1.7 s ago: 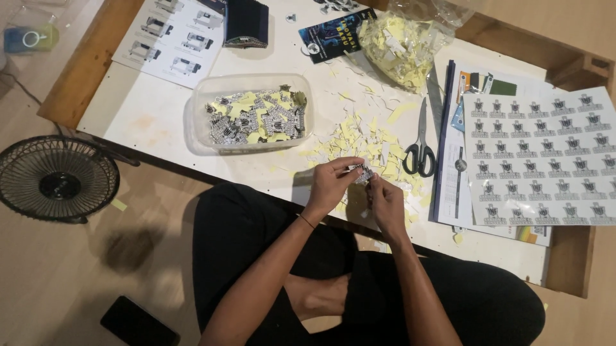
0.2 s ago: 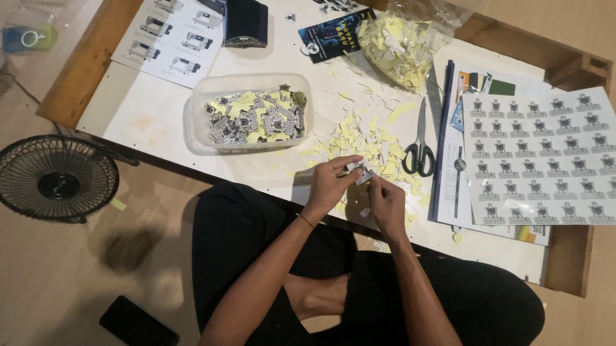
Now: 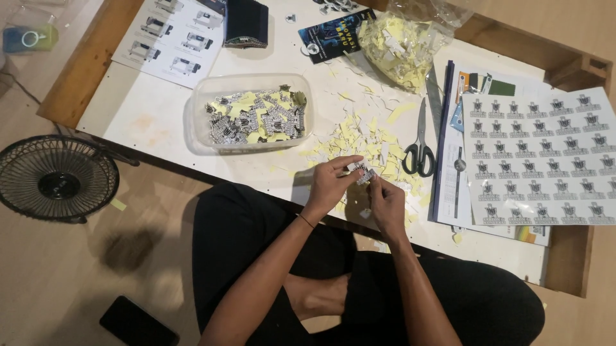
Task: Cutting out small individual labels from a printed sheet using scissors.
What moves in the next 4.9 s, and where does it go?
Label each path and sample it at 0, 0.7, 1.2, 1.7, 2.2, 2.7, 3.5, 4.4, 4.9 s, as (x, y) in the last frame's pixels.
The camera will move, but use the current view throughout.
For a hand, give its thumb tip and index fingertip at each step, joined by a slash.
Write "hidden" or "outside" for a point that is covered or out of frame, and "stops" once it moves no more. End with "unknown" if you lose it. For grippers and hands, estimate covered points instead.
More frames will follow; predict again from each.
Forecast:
small black-and-white printed label: (363, 172) (364, 174) (365, 174) (367, 177) (368, 181) (357, 180) (350, 164) stops
small black thread snips: (373, 179) (374, 179) (376, 179) (377, 179) (382, 179) (388, 178) (367, 173) stops
left hand: (364, 173)/(362, 158) (366, 176)/(364, 160) (368, 178)/(365, 160) (372, 181)/(370, 159) (369, 186)/(368, 166) (362, 185)/(356, 145) (353, 164)/(351, 158) stops
right hand: (374, 176)/(368, 202) (378, 174)/(369, 198) (378, 175)/(369, 200) (378, 174)/(369, 202) (380, 172)/(374, 171) (375, 176)/(375, 175) (376, 168)/(363, 190) (372, 170)/(358, 183) (368, 173)/(358, 181)

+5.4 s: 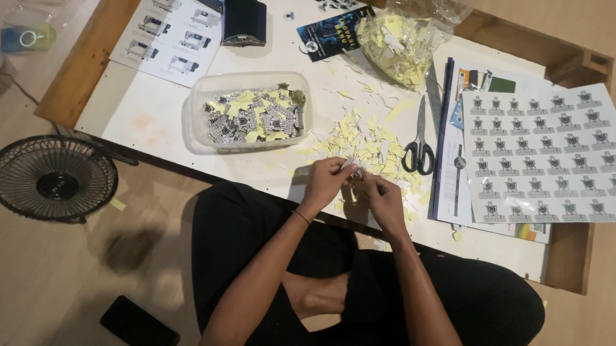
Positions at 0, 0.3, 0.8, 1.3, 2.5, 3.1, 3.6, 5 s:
right hand: (367, 174)/(356, 188) (367, 172)/(365, 202) (363, 174)/(363, 205) (363, 175)/(362, 205) (364, 177)/(360, 200) (367, 185)/(365, 180) (375, 171)/(362, 181) (363, 175)/(364, 206)

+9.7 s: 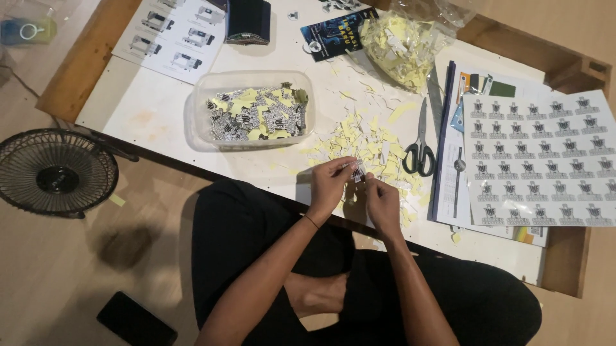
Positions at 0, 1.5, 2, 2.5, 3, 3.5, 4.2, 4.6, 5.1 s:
small black thread snips: (367, 178) (361, 177) (361, 178) (387, 176) (384, 177) (387, 175) (384, 177) (370, 173) (369, 172)
left hand: (354, 166)/(354, 158) (353, 164)/(349, 162) (348, 161)/(346, 157) (363, 175)/(365, 158) (360, 168)/(357, 159) (361, 165)/(359, 165) (360, 171)/(359, 164) (359, 166)/(355, 162) (364, 170)/(358, 170)
right hand: (370, 175)/(363, 200) (362, 172)/(366, 206) (365, 173)/(358, 193) (375, 175)/(374, 174) (372, 177)/(371, 178) (375, 174)/(375, 175) (373, 176)/(371, 176) (379, 173)/(363, 175) (373, 174)/(367, 199)

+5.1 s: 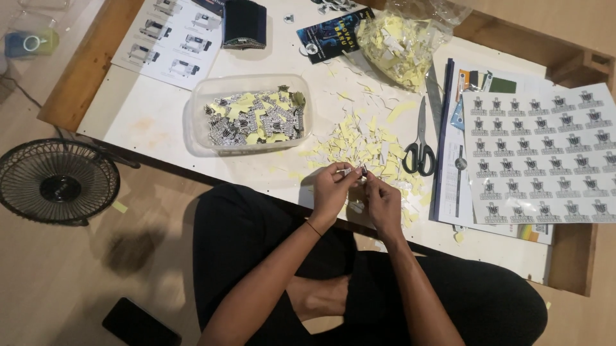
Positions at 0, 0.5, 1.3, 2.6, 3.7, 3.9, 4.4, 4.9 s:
small black-and-white printed label: (353, 173) (353, 174) (359, 184) (354, 182) (348, 184) (349, 176) (347, 167) (349, 170)
small black thread snips: (366, 173) (366, 175) (367, 173) (371, 180) (376, 182) (370, 181) (365, 178) (362, 180)
left hand: (361, 171)/(356, 171) (361, 172)/(355, 167) (366, 172)/(361, 168) (361, 183)/(359, 162) (357, 186)/(356, 164) (355, 177)/(351, 157) (355, 173)/(354, 168) (355, 174)/(356, 175)
right hand: (370, 175)/(365, 200) (367, 171)/(364, 200) (374, 173)/(362, 193) (361, 184)/(358, 182) (364, 179)/(361, 179) (360, 184)/(359, 187) (377, 177)/(366, 197) (363, 173)/(363, 206)

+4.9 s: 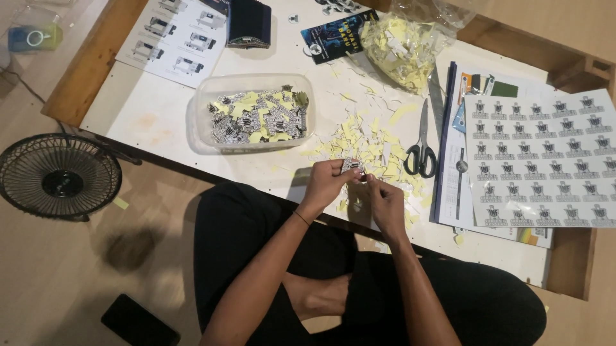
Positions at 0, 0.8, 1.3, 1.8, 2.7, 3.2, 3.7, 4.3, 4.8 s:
small black thread snips: (366, 178) (366, 173) (364, 178) (362, 178) (363, 177) (361, 176) (360, 176) (369, 173) (382, 178)
right hand: (367, 171)/(366, 204) (373, 172)/(359, 179) (364, 174)/(364, 208) (365, 178)/(358, 200) (366, 177)/(357, 195) (364, 177)/(357, 192) (364, 176)/(356, 187) (374, 170)/(363, 184) (369, 176)/(370, 173)

